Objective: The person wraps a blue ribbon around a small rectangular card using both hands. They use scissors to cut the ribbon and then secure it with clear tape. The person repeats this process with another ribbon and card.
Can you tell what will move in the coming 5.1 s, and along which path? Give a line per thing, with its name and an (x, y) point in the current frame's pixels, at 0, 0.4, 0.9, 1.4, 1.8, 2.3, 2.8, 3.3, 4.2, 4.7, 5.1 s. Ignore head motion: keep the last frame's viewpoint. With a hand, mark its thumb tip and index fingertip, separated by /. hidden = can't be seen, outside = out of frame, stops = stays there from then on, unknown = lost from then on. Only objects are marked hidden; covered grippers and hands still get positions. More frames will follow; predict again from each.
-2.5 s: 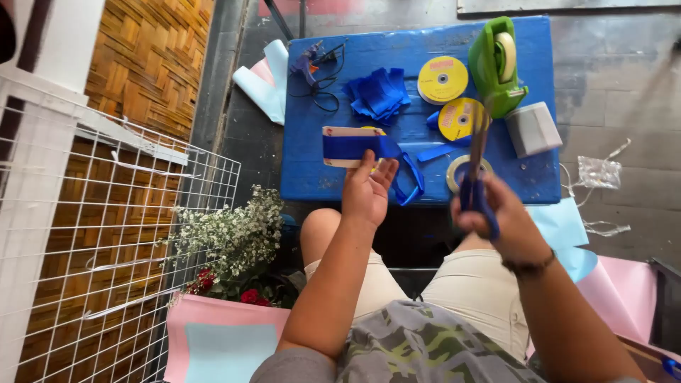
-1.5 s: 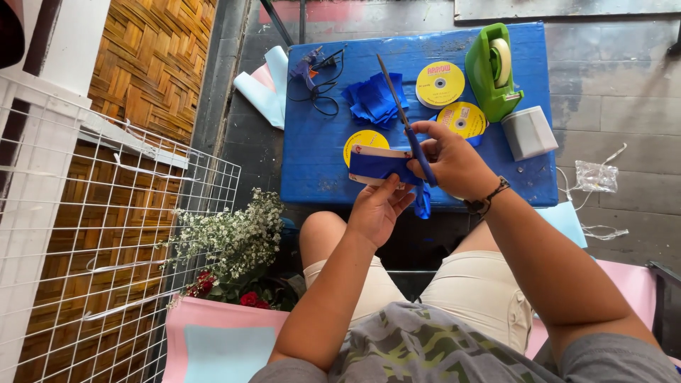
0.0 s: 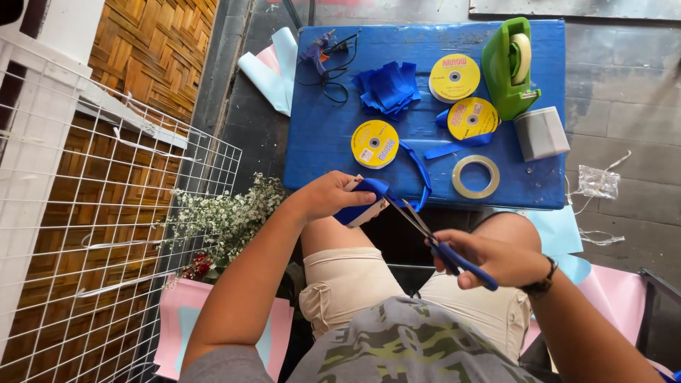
blue-handled scissors: (434, 243) (423, 235) (422, 234) (424, 230) (456, 191) (446, 184) (443, 182) (472, 248) (458, 256) (458, 260) (455, 264)
small rectangular card: (362, 204) (384, 220) (382, 222) (380, 222) (390, 208) (404, 209) (403, 205) (396, 215) (415, 239) (411, 244) (409, 246)
bundle of blue ribbon: (362, 202) (380, 220) (379, 222) (377, 223) (389, 208) (404, 210) (402, 205) (394, 215) (413, 238) (409, 243) (406, 245)
long blue ribbon: (419, 173) (436, 175) (435, 175) (435, 176) (413, 185) stops
left hand: (375, 198)/(369, 203) (400, 216)/(393, 220) (401, 219)/(395, 220) (396, 216)/(390, 218) (405, 189)/(397, 198) (411, 194)/(404, 201) (406, 200)/(407, 204) (391, 212)/(399, 209) (413, 236)/(415, 242) (413, 238)/(398, 255) (412, 241)/(396, 257)
right hand: (459, 288)/(427, 246) (437, 273)/(418, 236) (427, 268)/(418, 235) (426, 264)/(422, 235) (436, 220)/(442, 195) (412, 209)/(427, 186) (412, 216)/(427, 185) (514, 287)/(461, 263) (498, 299)/(450, 279) (486, 299)/(463, 287) (477, 304)/(457, 287)

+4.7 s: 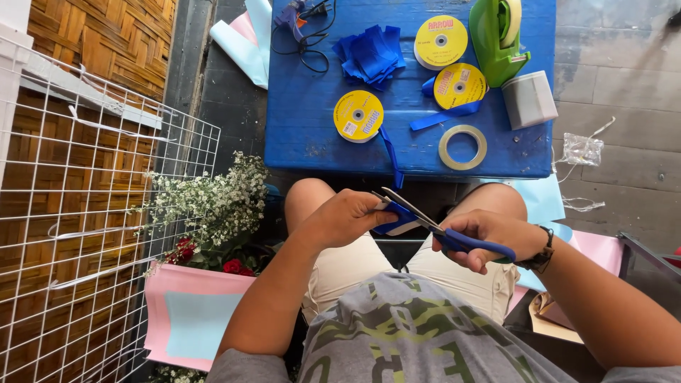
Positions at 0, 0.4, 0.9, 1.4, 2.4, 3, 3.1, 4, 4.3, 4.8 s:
blue-handled scissors: (444, 232) (441, 236) (443, 208) (451, 149) (487, 207) (475, 208) (475, 208) (461, 216) (468, 196) (467, 129)
small rectangular card: (396, 217) (393, 219) (400, 220) (399, 159) (369, 151) (414, 189) (417, 191) (412, 198) (412, 203) (373, 160)
bundle of blue ribbon: (394, 216) (390, 219) (397, 218) (396, 161) (369, 150) (416, 186) (418, 188) (413, 196) (412, 202) (373, 158)
left hand: (397, 211)/(383, 229) (396, 214)/(380, 231) (401, 216)/(396, 221) (391, 150)/(397, 141) (376, 155)/(392, 142) (419, 195)/(421, 196) (421, 199)/(431, 200) (420, 209)/(424, 211) (415, 211)/(415, 217) (382, 152)/(382, 151)
right hand: (472, 269)/(449, 258) (463, 275)/(444, 259) (452, 256)/(437, 236) (409, 172)/(424, 154) (528, 268)/(457, 227) (524, 252)/(452, 229) (520, 254)/(452, 232) (491, 256)/(450, 244) (482, 248)/(456, 228) (484, 156)/(487, 132)

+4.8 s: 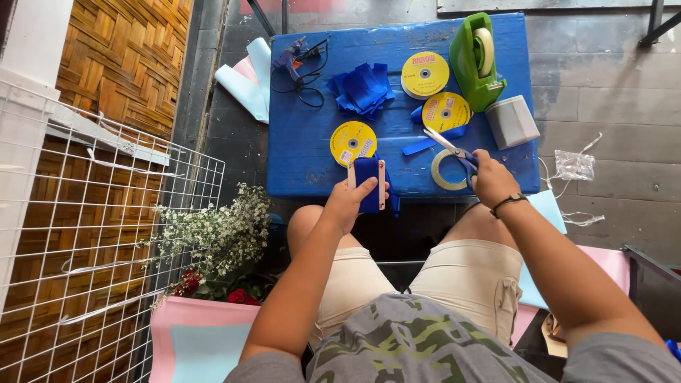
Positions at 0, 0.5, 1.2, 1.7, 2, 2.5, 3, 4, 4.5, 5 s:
small rectangular card: (367, 185) (376, 177) (383, 178) (376, 177) (370, 177) (378, 175) (391, 169) (407, 155) (391, 149) (391, 149)
bundle of blue ribbon: (367, 184) (377, 182) (388, 183) (390, 182) (394, 182) (394, 180) (362, 177) (358, 186) (370, 175) (366, 183)
left hand: (375, 178)/(375, 177) (386, 175)/(381, 171) (386, 182)/(387, 174) (383, 183)/(381, 172) (389, 177)/(381, 171) (383, 178)/(376, 173) (364, 176)/(362, 174) (356, 185)/(357, 182) (359, 174)/(373, 180) (356, 172)/(359, 169)
right hand: (474, 177)/(475, 155) (448, 169)/(444, 164) (397, 181)/(396, 176) (401, 180)/(396, 175) (399, 181)/(394, 175) (405, 179)/(401, 176) (417, 171)/(414, 170) (431, 156)/(430, 152) (374, 184)/(371, 173) (374, 178)/(375, 174)

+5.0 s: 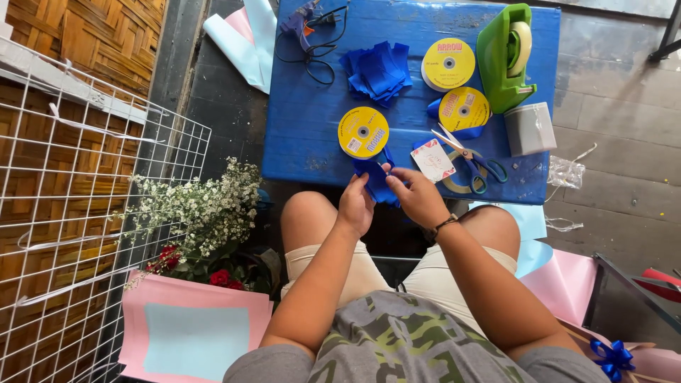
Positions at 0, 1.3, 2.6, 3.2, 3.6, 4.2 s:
bundle of blue ribbon: (376, 180) (382, 74) stops
yellow ribbon spool: (363, 132) (363, 132) (353, 136) (345, 127) (356, 100) (332, 46)
long blue ribbon: (388, 156) (388, 156) (391, 149) (387, 155) (382, 181) (404, 171)
left hand: (369, 169)/(372, 165) (329, 211)/(328, 203) (324, 144)/(328, 108) (335, 124)/(309, 124) (333, 105)/(333, 89) (268, 98)/(296, 36)
right hand: (388, 177)/(388, 172) (398, 110)/(402, 102) (411, 158)/(404, 148) (407, 170)/(409, 163) (397, 178)/(406, 158) (384, 165)/(374, 155)

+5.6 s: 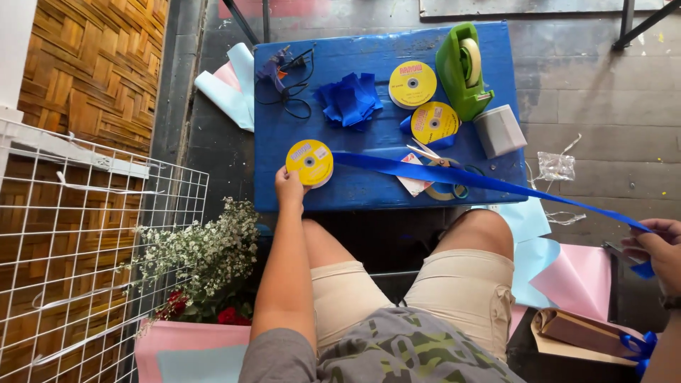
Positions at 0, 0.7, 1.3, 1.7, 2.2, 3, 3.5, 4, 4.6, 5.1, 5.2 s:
small rectangular card: (414, 176) (414, 176) (414, 176) (414, 176) (414, 176) (411, 176) (418, 160) (416, 163) (385, 188) (385, 200) (389, 203)
long blue ribbon: (479, 181) (464, 197) (421, 210) (417, 203) (415, 204) (396, 197) (381, 200) (376, 211) (382, 209) (390, 215) (394, 216)
left hand: (294, 172)/(290, 164) (481, 263)/(499, 238) (436, 277)/(445, 240) (442, 263)/(441, 242) (436, 262)/(435, 250) (364, 222)/(361, 214) (378, 223)/(380, 220) (361, 213)/(358, 207) (379, 207)/(376, 199) (378, 207)/(370, 190) (385, 209)/(382, 195)
right hand: (636, 227)/(639, 223) (513, 270)/(497, 241) (450, 247)/(443, 240) (442, 250)/(431, 237) (439, 254)/(429, 239) (425, 183)/(436, 168) (422, 179)/(428, 170) (418, 186)/(425, 176) (401, 206)/(398, 196) (389, 217)/(395, 204) (390, 215)/(395, 203)

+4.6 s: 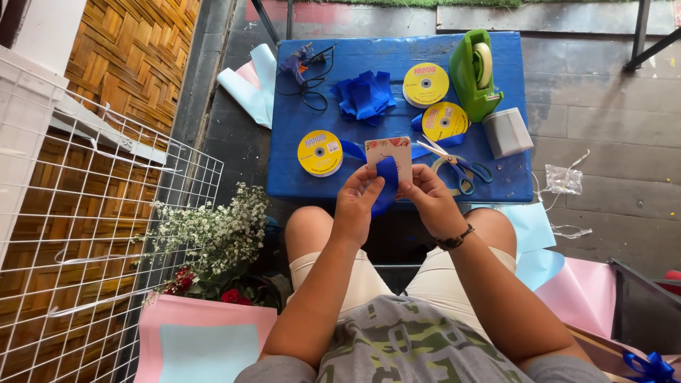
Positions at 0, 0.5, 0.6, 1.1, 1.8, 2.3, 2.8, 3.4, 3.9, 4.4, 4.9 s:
small rectangular card: (389, 165) (388, 176) (392, 179) (401, 181) (370, 159) (382, 225) (365, 221) (315, 141) (318, 137) (325, 139) (332, 138)
long blue ribbon: (385, 183) (392, 189) (396, 190) (401, 186) (380, 171) (394, 189) (394, 182) (339, 149) (325, 139) (328, 143) (333, 144)
left hand: (383, 178)/(380, 172) (381, 179)/(375, 165) (387, 181)/(386, 170) (396, 180)/(398, 176) (364, 149)/(367, 142) (382, 215)/(383, 196) (363, 215)/(361, 192) (309, 137)/(311, 124) (305, 142)/(305, 125) (312, 140)/(312, 123) (322, 139)/(312, 115)
right hand: (403, 182)/(401, 174) (391, 190)/(397, 179) (392, 188)/(398, 178) (399, 184)/(407, 185) (384, 226)/(384, 224) (414, 154)/(391, 141) (423, 170)/(406, 151) (373, 216)/(360, 197) (344, 155)/(356, 124) (343, 151)/(351, 155) (346, 146)/(343, 145)

